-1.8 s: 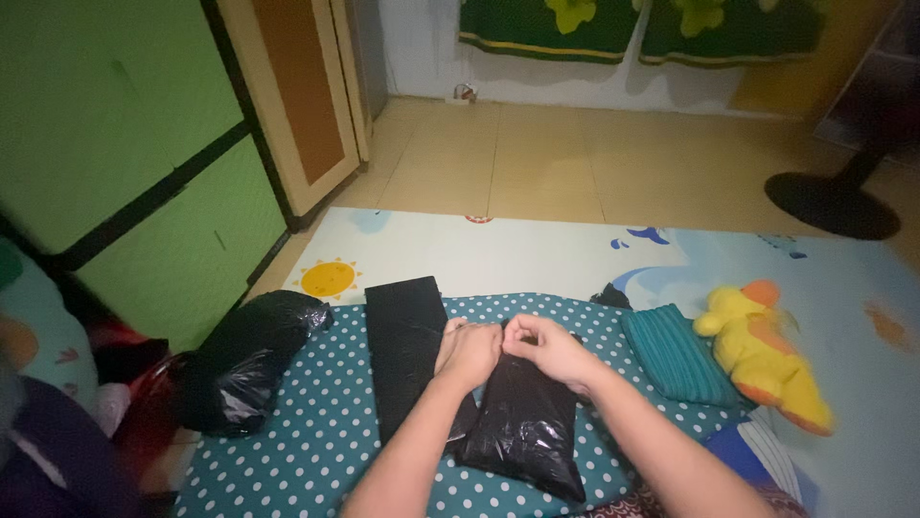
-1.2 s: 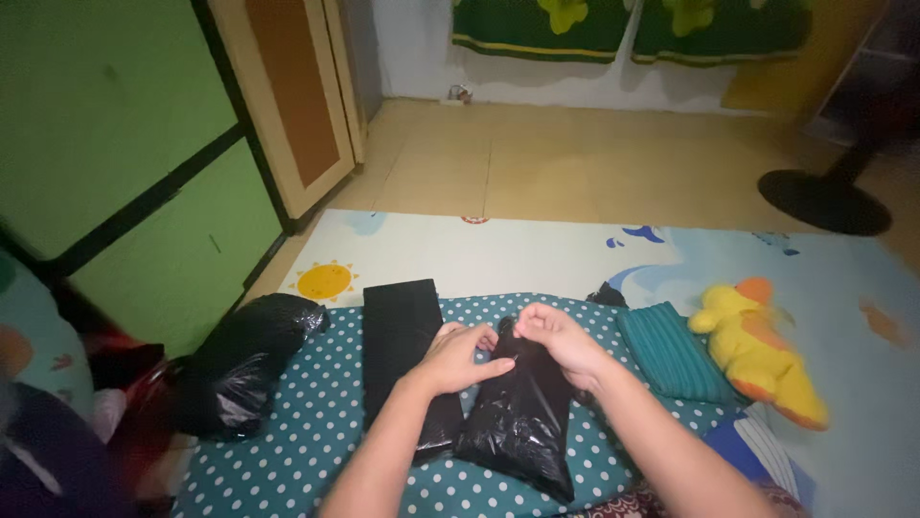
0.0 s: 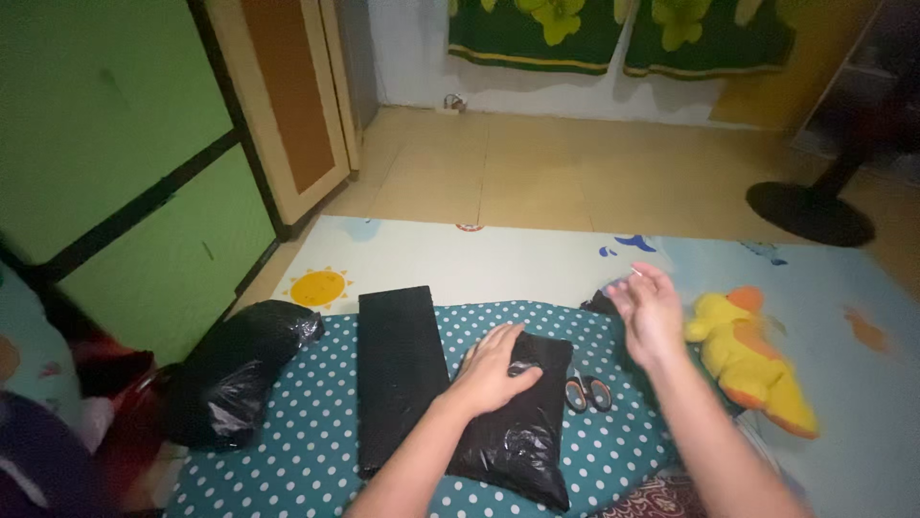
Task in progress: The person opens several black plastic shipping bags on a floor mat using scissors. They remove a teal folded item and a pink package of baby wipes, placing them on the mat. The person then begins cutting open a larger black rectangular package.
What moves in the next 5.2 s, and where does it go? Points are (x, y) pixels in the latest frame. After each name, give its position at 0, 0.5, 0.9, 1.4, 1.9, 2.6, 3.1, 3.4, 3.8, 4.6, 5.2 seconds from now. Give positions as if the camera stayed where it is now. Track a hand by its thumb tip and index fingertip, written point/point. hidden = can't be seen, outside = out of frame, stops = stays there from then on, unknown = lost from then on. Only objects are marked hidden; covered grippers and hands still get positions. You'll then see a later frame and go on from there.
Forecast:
black plastic shipping bag: (516, 417) (513, 417) (513, 415) (517, 414) (520, 413) (516, 400) (519, 398) (523, 392) (521, 369) (497, 373) (503, 372)
left hand: (536, 373)/(516, 323) (532, 369)/(510, 317) (532, 369)/(512, 331) (537, 343)/(530, 316) (521, 335)/(520, 335) (501, 308)/(502, 291) (531, 369)/(528, 344) (533, 368)/(530, 334) (520, 347)/(493, 309) (548, 356)/(537, 351) (554, 348)/(541, 348)
right hand: (632, 277)/(635, 265) (543, 328)/(536, 329) (552, 321)/(549, 326) (544, 324)/(543, 327) (606, 305)/(613, 312) (591, 315)/(578, 312) (561, 310)/(560, 296) (571, 304)/(572, 281) (563, 369)/(557, 348) (565, 386)/(567, 367) (564, 393)/(576, 378)

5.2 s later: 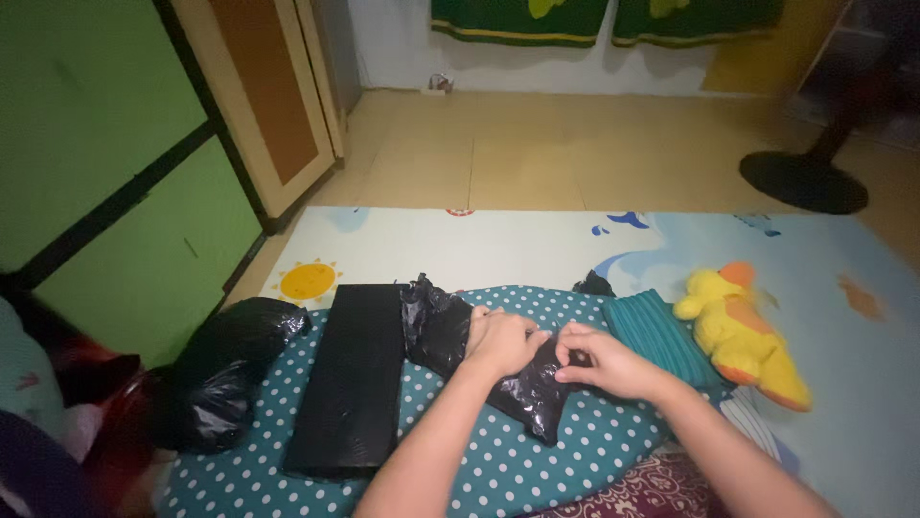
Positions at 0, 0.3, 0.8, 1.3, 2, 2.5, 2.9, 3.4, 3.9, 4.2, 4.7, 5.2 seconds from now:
black plastic shipping bag: (496, 363) (490, 362) (492, 361) (490, 360) (489, 357) (489, 353) (485, 348) (488, 347) (487, 346) (482, 341) stops
left hand: (547, 336)/(534, 337) (549, 352)/(531, 337) (553, 350)/(533, 337) (553, 341)/(531, 334) (552, 336)/(529, 328) (550, 362)/(535, 332) (547, 357)/(556, 355) (536, 335)/(540, 329) (532, 353)/(523, 340) (535, 340)/(532, 331) (534, 333)/(532, 324) (506, 312)/(518, 300)
right hand: (558, 381)/(569, 366) (548, 375)/(561, 365) (555, 375)/(564, 374) (559, 381)/(562, 385) (555, 379)/(562, 363) (556, 374)/(574, 363) (562, 362)/(577, 349) (579, 364)/(590, 343) (571, 375)/(573, 365) (578, 355)/(573, 333) (539, 379)/(545, 369) (588, 367)/(587, 370)

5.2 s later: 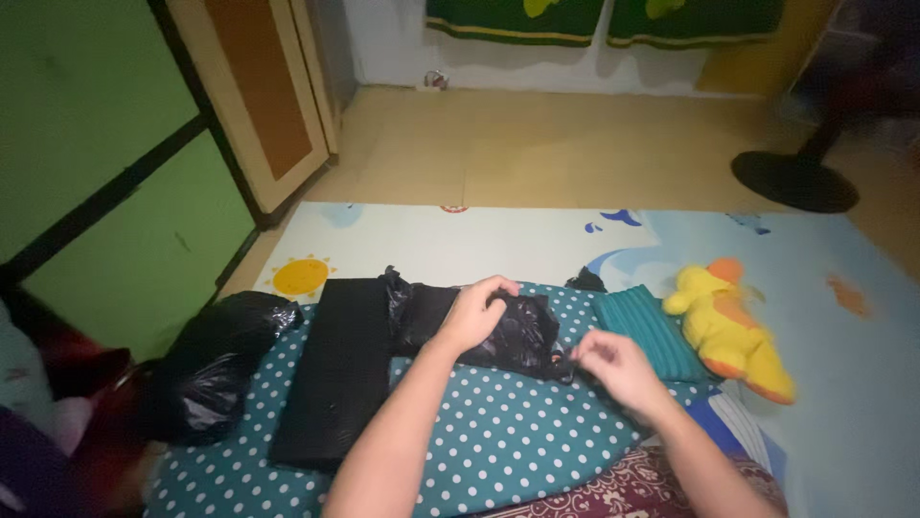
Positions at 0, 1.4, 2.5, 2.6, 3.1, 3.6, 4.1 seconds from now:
black plastic shipping bag: (473, 328) (481, 340) (478, 368) (479, 370) (487, 359) (504, 352) (502, 348)
left hand: (500, 304)/(511, 292) (476, 310)/(465, 299) (463, 377)/(462, 368) (467, 373)/(461, 368) (472, 382)/(468, 382) (505, 407)/(523, 389) (521, 384)/(524, 379)
right hand: (580, 358)/(579, 362) (506, 352)/(497, 328) (485, 378)/(496, 365) (473, 407)/(495, 380) (517, 400)/(514, 391) (554, 351)/(550, 347) (543, 356)/(542, 350)

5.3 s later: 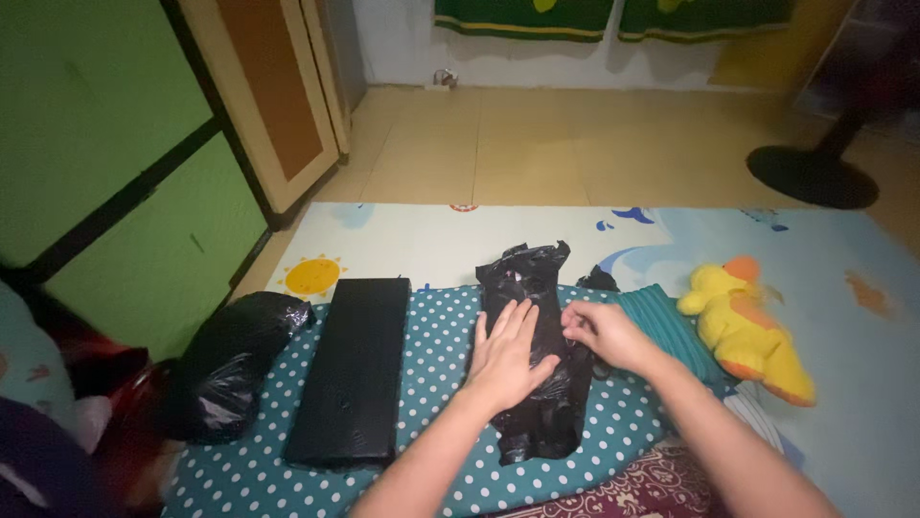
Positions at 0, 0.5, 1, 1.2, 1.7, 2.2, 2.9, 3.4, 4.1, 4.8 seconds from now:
black plastic shipping bag: (530, 354) (530, 352) (530, 352) (530, 354) (532, 353) (534, 353) (541, 365) (531, 371) (530, 381) (524, 378)
left hand: (553, 363)/(531, 309) (547, 362)/(530, 311) (547, 367)/(520, 307) (547, 370)/(530, 310) (548, 368)/(540, 337) (546, 371)/(542, 326) (550, 383)/(547, 339) (549, 306)/(538, 278) (512, 315)/(497, 293) (465, 305)/(463, 299)
right hand: (565, 334)/(568, 324) (566, 310)/(573, 307) (562, 319)/(558, 305) (549, 324)/(551, 315) (548, 310)/(553, 303) (557, 287)/(556, 277) (578, 280)/(575, 281) (554, 276)/(550, 264) (570, 279)/(575, 284) (564, 264)/(573, 265)

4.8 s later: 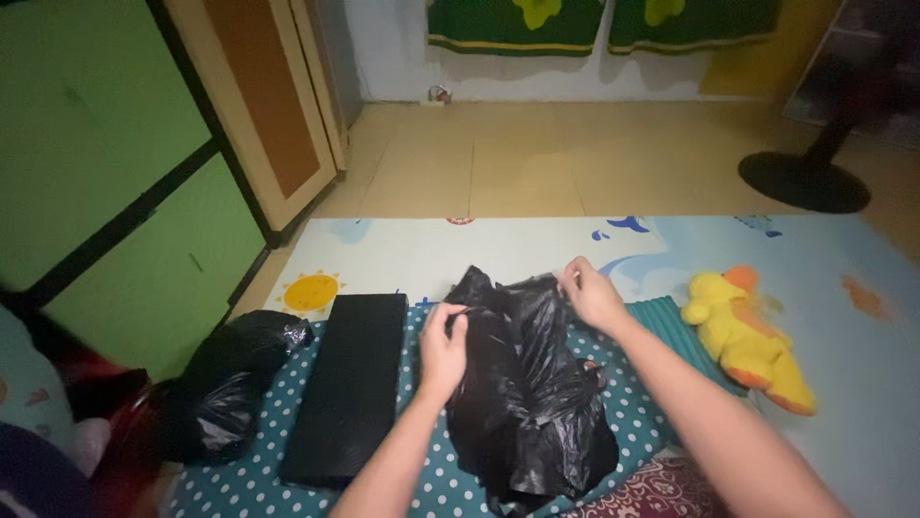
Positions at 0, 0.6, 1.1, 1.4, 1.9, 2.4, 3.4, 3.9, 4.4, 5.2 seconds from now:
black plastic shipping bag: (523, 388) (478, 398) (496, 376) (513, 381) (506, 382) (498, 381) (511, 363) stops
left hand: (462, 316)/(460, 310) (396, 327)/(398, 313) (469, 348)/(449, 307) (444, 338)/(443, 310) (429, 329)/(441, 301) (447, 308)/(447, 304) (471, 338)/(454, 304) (450, 337)/(437, 309) (435, 326)/(431, 307) (413, 313)/(416, 305)
right hand: (561, 274)/(570, 274) (501, 286)/(501, 295) (563, 255)/(550, 258) (619, 272)/(603, 273) (619, 263)/(616, 249) (505, 323)/(506, 307) (551, 314)/(555, 308) (556, 314)/(556, 305) (503, 328)/(491, 300) (453, 426)/(448, 358)

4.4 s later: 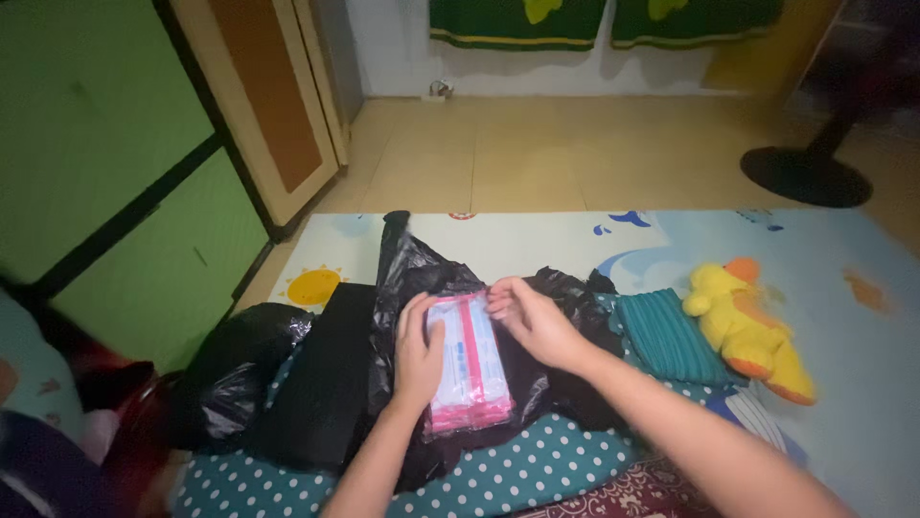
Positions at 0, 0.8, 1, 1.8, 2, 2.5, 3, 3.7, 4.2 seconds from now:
black plastic shipping bag: (515, 360) (512, 354) (516, 368) (383, 286) (380, 290) (432, 303) (414, 301) (480, 325) (470, 302)
pink baby wipes package: (466, 363) (457, 358) (482, 337) (639, 271) (627, 314) (580, 358) (586, 330) stops
left hand: (438, 318)/(434, 300) (416, 306)/(418, 298) (427, 323)/(419, 312) (326, 287)/(334, 261) (313, 297)/(322, 273) (369, 298)/(380, 280) (370, 298)/(383, 282) (460, 298)/(456, 275) (486, 312)/(476, 280)
right hand: (505, 321)/(494, 292) (455, 417)/(450, 350) (497, 358)/(497, 318) (702, 287)/(663, 271) (674, 332)/(641, 317) (590, 356)/(565, 347) (618, 365)/(674, 322) (497, 327)/(499, 285) (497, 323)/(493, 301)

